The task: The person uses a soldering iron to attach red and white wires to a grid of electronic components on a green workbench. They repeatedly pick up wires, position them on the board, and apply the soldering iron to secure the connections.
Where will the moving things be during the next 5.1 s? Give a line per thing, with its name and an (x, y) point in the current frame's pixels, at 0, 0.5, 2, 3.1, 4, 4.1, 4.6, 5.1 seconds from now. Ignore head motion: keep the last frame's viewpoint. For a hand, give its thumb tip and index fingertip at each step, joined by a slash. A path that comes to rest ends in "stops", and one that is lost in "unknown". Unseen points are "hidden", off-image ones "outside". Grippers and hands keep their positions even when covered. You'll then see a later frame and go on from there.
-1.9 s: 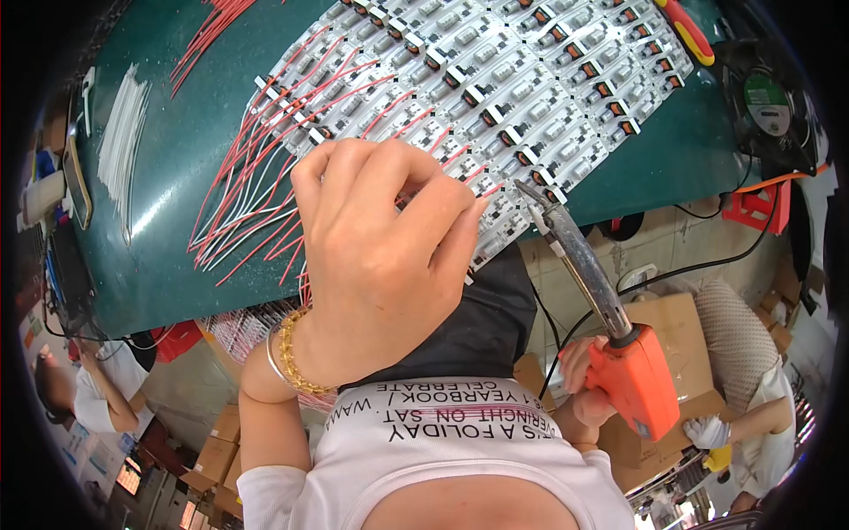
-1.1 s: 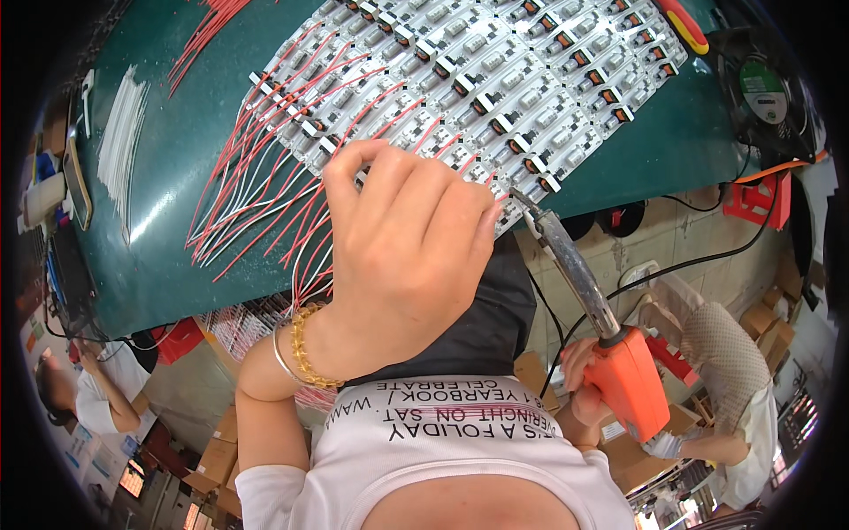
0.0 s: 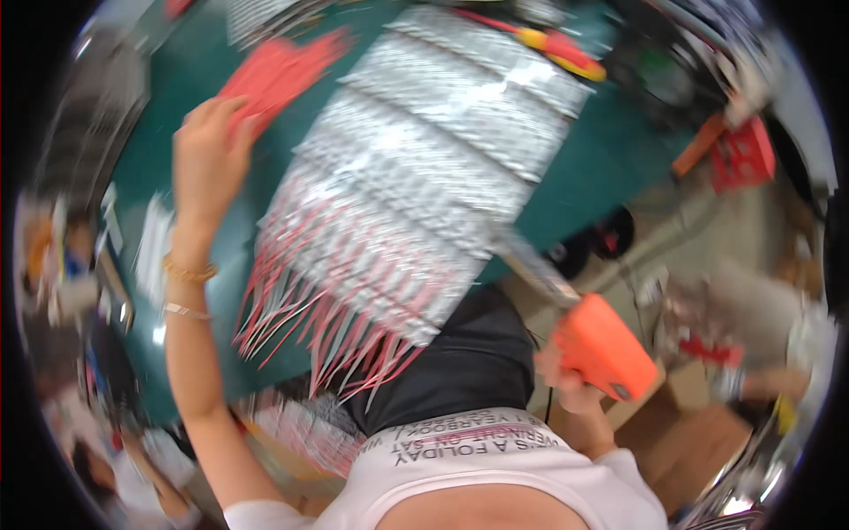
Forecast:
orange soldering gun: (586, 325) (492, 326) (573, 318) (623, 374) (617, 381) (616, 381) (632, 327) (618, 253)
small bunch of red wires: hidden (212, 99) (109, 226) (448, 301) (456, 297) (456, 296) (208, 260) (229, 134)
left hand: (246, 118)/(241, 99) (214, 91)/(207, 93) (141, 220)/(126, 201) (437, 310)/(427, 317) (448, 305)/(436, 314) (450, 305)/(437, 313) (223, 251)/(222, 257) (236, 148)/(225, 148)
right hand: (545, 386)/(540, 350) (492, 379)/(524, 333) (531, 381)/(540, 318) (599, 437)/(588, 356) (579, 427)/(582, 382) (583, 422)/(579, 398) (605, 396)/(592, 317) (604, 323)/(589, 254)

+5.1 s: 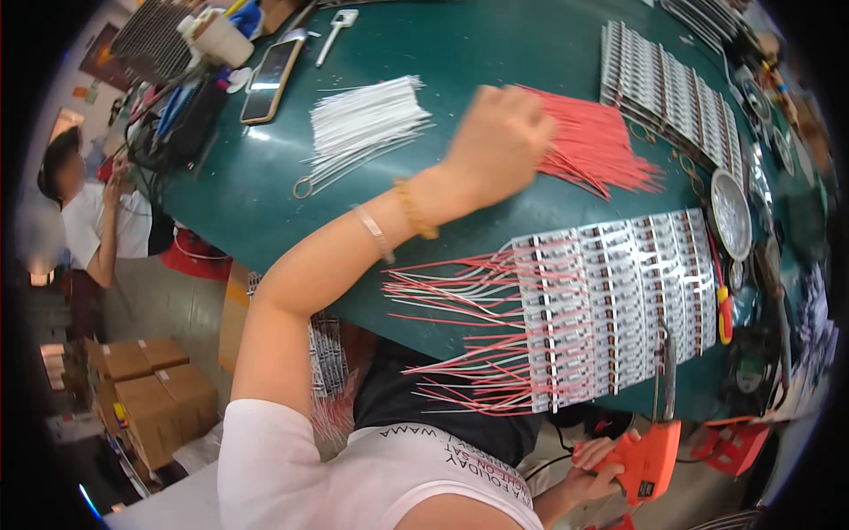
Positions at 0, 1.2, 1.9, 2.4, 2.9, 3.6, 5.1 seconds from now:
orange soldering gun: (657, 437) (663, 357) (651, 362) (640, 349) (650, 359) (643, 378) (637, 399)
small bunch of white wires: hidden (528, 212) (531, 224) (531, 222) (531, 225) (536, 238) (531, 254)
left hand: (539, 144)/(532, 133) (544, 225)/(526, 224) (547, 231)/(529, 230) (548, 230)/(530, 229) (547, 231)/(529, 230) (552, 246)/(537, 240) (553, 261)/(540, 258)
right hand: (621, 469)/(637, 426) (628, 420)/(634, 366) (614, 421)/(623, 383) (604, 411)/(618, 379) (611, 420)/(626, 382) (615, 436)/(619, 391) (602, 468)/(613, 410)

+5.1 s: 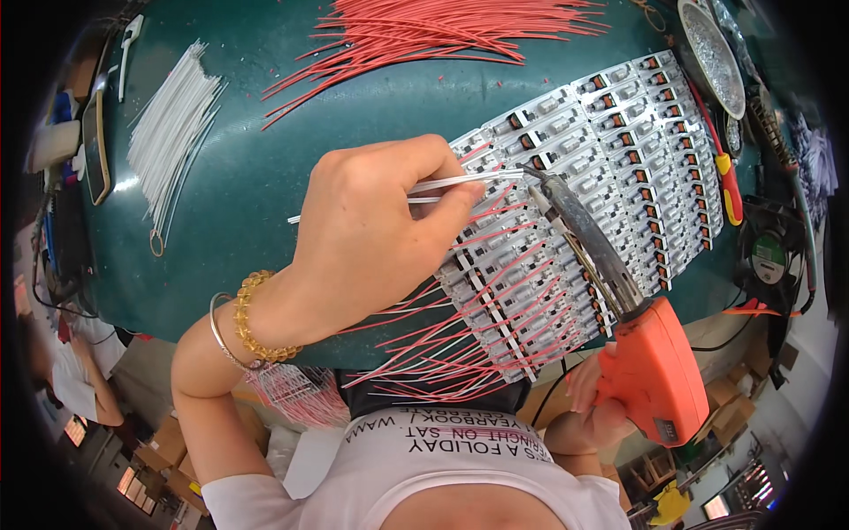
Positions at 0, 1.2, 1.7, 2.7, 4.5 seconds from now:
orange soldering gun: (642, 329) (640, 341) (640, 345) (632, 355) (637, 367)
small bunch of white wires: (432, 188) (459, 208) (454, 209) (476, 226) (483, 243)
left hand: (470, 186)/(448, 190) (478, 211)/(466, 202) (474, 211)/(459, 202) (491, 222)/(480, 220) (486, 236)/(482, 238)
right hand: (611, 431)/(614, 342) (612, 424)/(613, 345) (607, 424)/(617, 340) (605, 432)/(608, 352) (587, 438)/(608, 364)

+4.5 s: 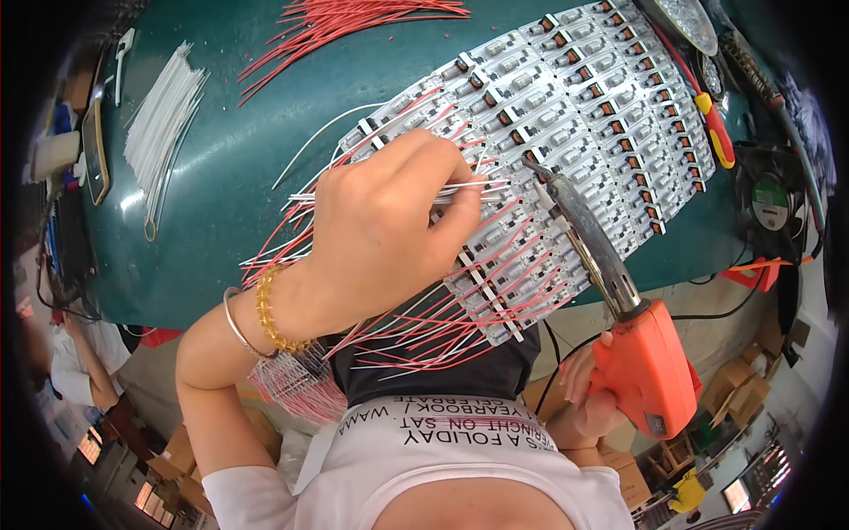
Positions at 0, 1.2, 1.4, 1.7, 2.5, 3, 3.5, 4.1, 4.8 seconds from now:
orange soldering gun: (639, 329) (632, 338) (639, 338) (649, 354) (649, 361) (633, 368) (634, 365) (645, 372) (628, 378)
small bunch of white wires: (448, 192) (480, 206) (482, 200) (482, 212) (483, 212) (500, 232) (512, 236) hidden hidden
left hand: (452, 186)/(446, 186) (475, 205)/(477, 197) (482, 205)/(482, 196) (486, 219)/(479, 211) (483, 215)/(480, 211) (496, 234)/(495, 230) (488, 233)/(497, 231) (488, 243)/(504, 247) (515, 247)/(518, 256)
right hand: (590, 411)/(608, 329) (585, 420)/(607, 337) (598, 413)/(610, 335) (606, 427)/(610, 340) (598, 432)/(610, 343) (593, 430)/(586, 389) (583, 428)/(603, 355) (605, 436)/(612, 350) (587, 424)/(574, 393)

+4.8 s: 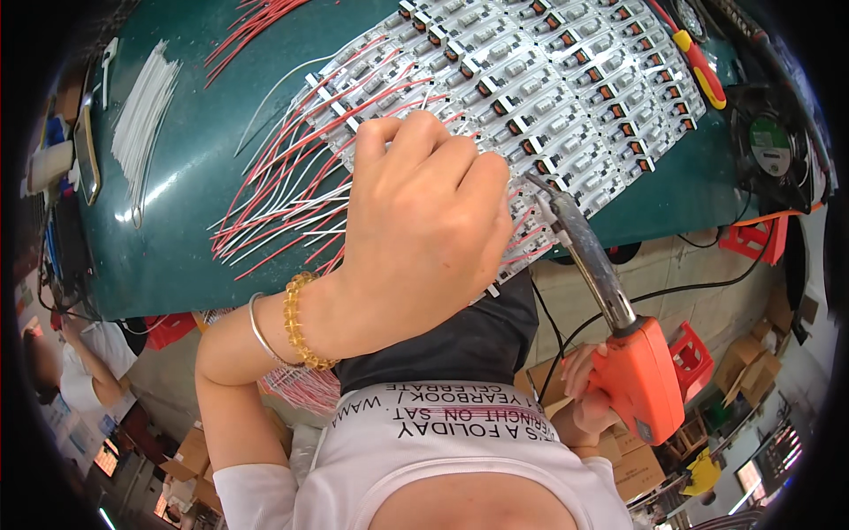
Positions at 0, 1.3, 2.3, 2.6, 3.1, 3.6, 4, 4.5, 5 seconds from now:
orange soldering gun: (631, 344) (663, 318) (628, 357) (639, 361) (642, 377) (617, 370) (634, 381) (626, 383) (633, 388)
small bunch of white wires: hidden (218, 73) (503, 202) (505, 202) (515, 225) (503, 223) (516, 222) (529, 237) (525, 238)
left hand: (482, 194)/(483, 201) (206, 99)/(204, 103) (480, 216)/(473, 227) (480, 216)/(476, 223) (492, 239)/(493, 248) (486, 238)/(487, 245) (489, 236)/(490, 244) (502, 251)/(503, 261) (501, 250)/(505, 262)
right hand: (587, 398)/(573, 365) (623, 387)/(626, 307) (574, 392)/(573, 386) (579, 420)/(599, 349) (596, 441)/(611, 356) (563, 426)/(586, 372) (577, 411)/(589, 380) (568, 436)/(586, 370) (569, 420)/(591, 370)

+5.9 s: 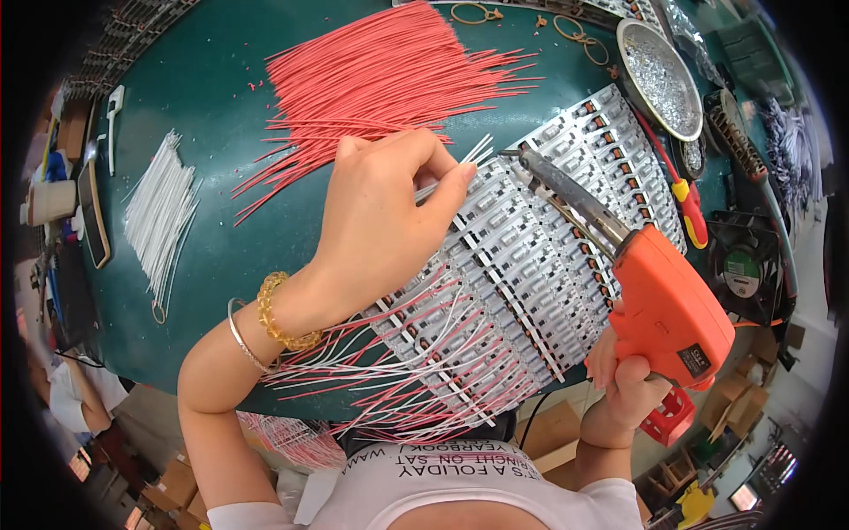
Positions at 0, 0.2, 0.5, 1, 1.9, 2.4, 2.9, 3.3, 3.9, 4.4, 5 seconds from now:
orange soldering gun: (645, 262) (641, 269) (658, 279) (676, 290) (659, 290) (649, 299) (654, 309) (669, 320) (640, 318) (656, 334) (640, 337)
small bunch of white wires: (443, 178) (446, 178) (444, 180) (466, 155) (455, 197) (467, 207) (479, 212) (485, 185) (475, 228) (468, 224) (493, 241)
left hand: (466, 175)/(442, 184) (470, 177)/(447, 184) (470, 178)/(445, 185) (463, 167)/(444, 174) (484, 188)/(462, 195) (492, 198)/(476, 203) (490, 197)/(479, 207) (499, 190)/(488, 187) (498, 223)/(484, 230) (497, 218)/(484, 222) (511, 234)/(501, 232)
right hand: (629, 363)/(626, 296) (631, 375)/(622, 309) (638, 388)/(635, 308) (652, 388)/(647, 311) (641, 384)/(640, 319) (638, 391)/(632, 327) (625, 396)/(639, 337) (646, 410)/(640, 330) (606, 407)/(621, 348) (632, 419)/(633, 344) (614, 421)/(625, 358)

